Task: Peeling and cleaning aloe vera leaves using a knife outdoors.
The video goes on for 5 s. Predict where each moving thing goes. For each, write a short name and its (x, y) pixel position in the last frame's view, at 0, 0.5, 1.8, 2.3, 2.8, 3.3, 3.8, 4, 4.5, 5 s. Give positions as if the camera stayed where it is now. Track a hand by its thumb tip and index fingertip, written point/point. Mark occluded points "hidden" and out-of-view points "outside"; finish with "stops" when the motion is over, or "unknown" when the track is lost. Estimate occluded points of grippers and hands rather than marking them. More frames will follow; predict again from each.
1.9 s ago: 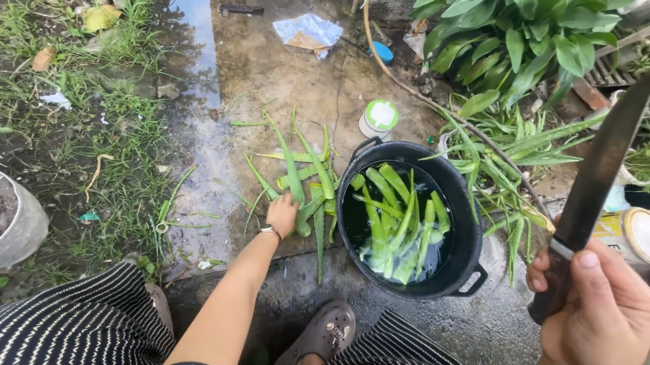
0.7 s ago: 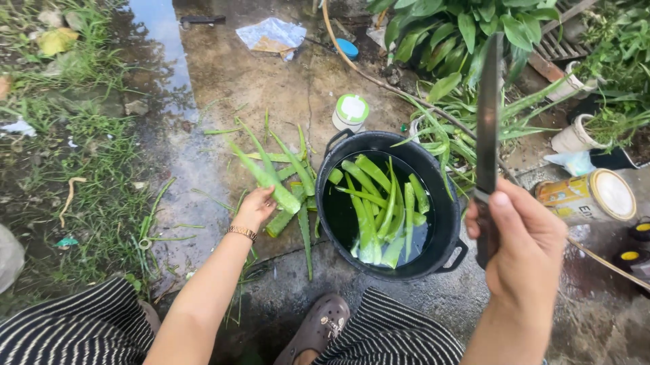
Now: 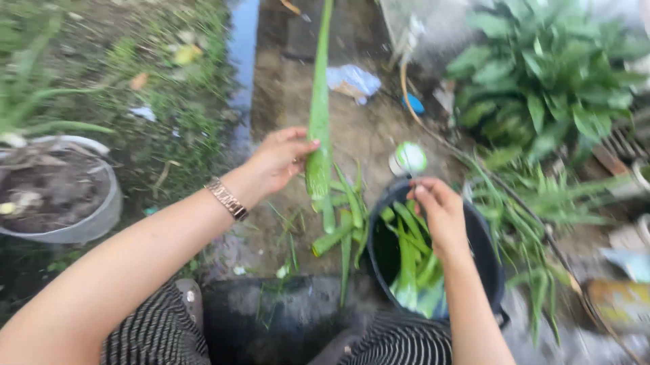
kitchen knife with dark handle: (414, 185) (304, 191) (299, 200) (305, 193) (312, 181) (332, 163) (349, 154) (355, 148) (371, 143) (388, 131)
long tapered aloe vera leaf: (320, 117) (266, 78) (294, 80) (304, 84) (316, 93) (333, 107) (335, 128) (336, 134) (339, 150) (331, 167)
left hand: (317, 140)/(314, 133) (260, 112)/(269, 95) (281, 125)/(296, 104) (292, 133)/(308, 112) (300, 145)/(315, 124) (309, 154)/(322, 136) (312, 166)/(326, 150) (311, 171)/(326, 155) (309, 181)/(326, 166) (301, 189)/(319, 178)
right hand: (417, 190)/(410, 185) (324, 203)/(324, 178) (326, 210)/(321, 190) (330, 204)/(327, 186) (339, 197)/(336, 177) (357, 183)/(356, 163) (370, 173)/(372, 155) (377, 170)/(380, 152) (389, 166)/(394, 148) (404, 156)/(410, 141)

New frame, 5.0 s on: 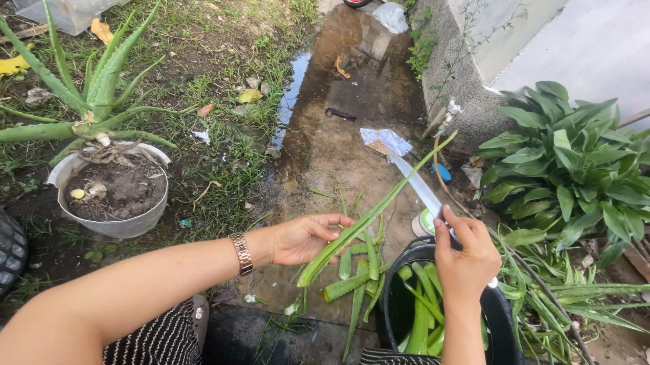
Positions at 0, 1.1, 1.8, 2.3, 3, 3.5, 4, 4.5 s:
kitchen knife with dark handle: (427, 196) (407, 202) (407, 232) (341, 253) (349, 243) (358, 235) (367, 231) (381, 226)
long tapered aloe vera leaf: (370, 218) (342, 234) (333, 194) (337, 178) (339, 175) (352, 187) (356, 206) (361, 225)
left hand: (338, 233)/(355, 226) (325, 240)/(335, 229) (331, 206)/(346, 193) (337, 181)/(341, 174) (341, 185)/(346, 177) (348, 201)/(355, 192) (352, 211)/(357, 208) (356, 232)/(367, 224)
right hand: (439, 221)/(446, 208) (419, 222)/(413, 220) (414, 249)/(421, 247) (360, 270)/(360, 250) (366, 261)/(370, 242) (377, 255)/(380, 237) (386, 253)/(389, 234) (398, 247)/(402, 230)

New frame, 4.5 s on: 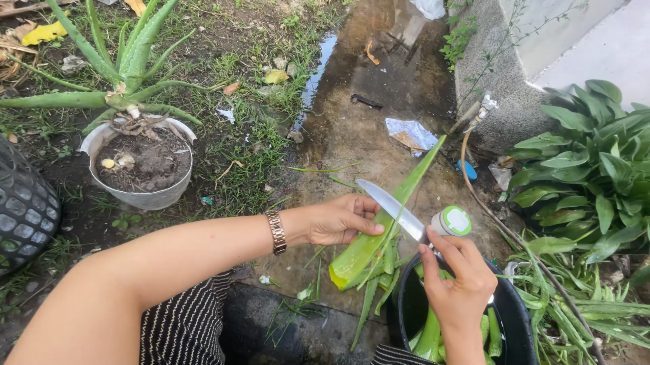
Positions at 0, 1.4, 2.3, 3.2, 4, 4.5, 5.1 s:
kitchen knife with dark handle: (408, 222) (434, 214) (456, 214) (454, 213) (464, 209) (460, 212) (468, 213)
long tapered aloe vera leaf: (386, 219) (383, 235) (383, 247) (379, 247) stops
left hand: (380, 226)/(393, 219) (379, 246)/(391, 238) (376, 265)/(390, 255) (374, 265)/(385, 254) (369, 269)/(377, 259) (368, 264)/(379, 254) (365, 268)/(377, 258)
right hand: (425, 246)/(431, 229) (447, 241)/(456, 226) (469, 243)/(477, 228) (464, 242)/(473, 226) (473, 239)/(481, 227) (467, 239)/(476, 226) (480, 243)/(475, 237)

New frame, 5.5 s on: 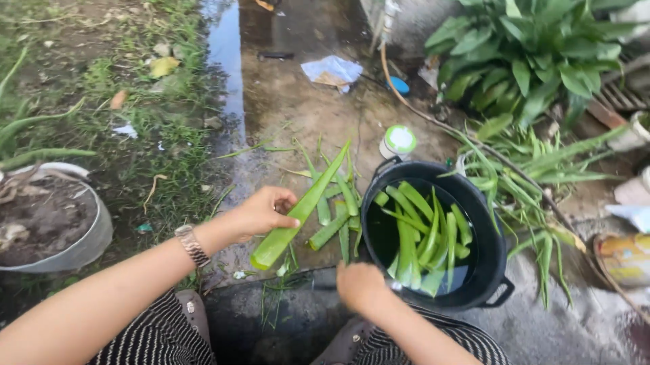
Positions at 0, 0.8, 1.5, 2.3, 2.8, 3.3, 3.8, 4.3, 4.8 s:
kitchen knife with dark handle: (350, 266) (413, 349) (442, 339) (323, 201) (298, 181) (286, 184) (287, 182) (286, 184) (297, 188)
long tapered aloe vera leaf: (301, 211) (393, 233) stops
broad thick aloe vera leaf: (329, 230) (329, 230) (335, 244) (245, 124) (210, 17) (241, 49) (252, 56) (279, 63) (199, 70)
left hand: (300, 225)/(303, 215) (331, 215)/(331, 215) (329, 257)/(323, 254) (252, 159)/(250, 150) (210, 122)/(200, 101) (217, 129)/(211, 107) (219, 138)/(216, 115) (227, 145)/(227, 125) (211, 130)/(203, 107)
right hand: (346, 278)/(347, 268) (390, 336)/(392, 318) (407, 320)/(413, 321) (343, 214)/(349, 204) (315, 193)/(319, 179) (302, 191)/(306, 179) (302, 188)/(310, 181) (302, 189)/(309, 184) (310, 193)/(316, 188)

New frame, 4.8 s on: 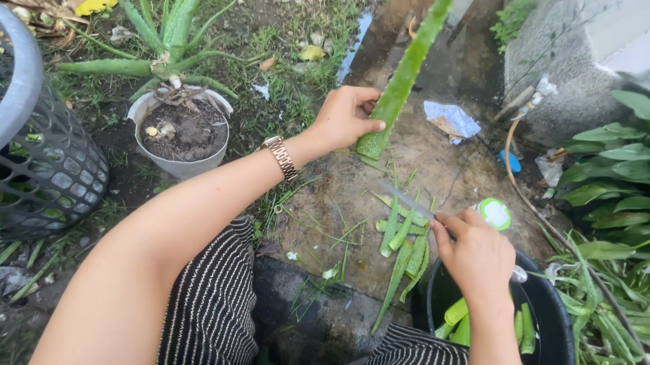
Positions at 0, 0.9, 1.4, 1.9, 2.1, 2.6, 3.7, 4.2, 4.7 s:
kitchen knife with dark handle: (422, 211) (413, 196) (416, 197) (433, 236) (429, 237) (415, 187) (417, 192) (421, 197) (426, 198)
broad thick aloe vera leaf: (404, 76) (459, 87) (460, 82) (384, 47) (370, 49) (382, 79) (406, 83) (415, 94) (426, 100)
left hand: (384, 127)/(389, 105) (391, 141)/(405, 117) (391, 139)/(404, 113) (366, 96)/(368, 69) (361, 90)/(364, 66) (383, 124)/(390, 109) (393, 140)/(401, 122) (396, 153)/(416, 130) (400, 163)/(422, 138)
right hand: (435, 222)/(440, 221) (429, 211)/(435, 207) (433, 213)/(440, 210) (438, 237)/(445, 239) (425, 237)/(430, 237) (424, 212)/(431, 195) (430, 216)/(437, 202) (438, 220)/(443, 205) (445, 221)/(450, 206)

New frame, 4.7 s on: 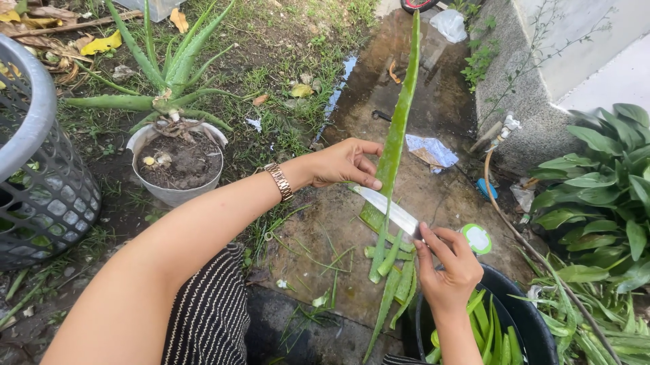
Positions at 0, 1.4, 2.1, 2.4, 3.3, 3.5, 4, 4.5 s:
kitchen knife with dark handle: (402, 219) (395, 242) (412, 221) (413, 220) (417, 213) (417, 212) (413, 218) (420, 213)
broad thick aloe vera leaf: (397, 132) (389, 134) (399, 145) (399, 147) (398, 162) (396, 167) (398, 175) (401, 188)
left hand: (378, 187)/(397, 164) (371, 181)/(386, 164) (376, 193)/(392, 178) (375, 194)/(389, 180) (374, 205)/(386, 193) (373, 209)/(388, 193) (374, 222)/(399, 166) (374, 230)/(404, 172)
right hand: (421, 240)/(424, 225) (414, 259)/(412, 242) (430, 244)/(434, 229) (432, 242)/(438, 227) (434, 235)/(439, 221) (434, 235)/(439, 222) (430, 238)/(433, 222) (436, 235)/(441, 221)

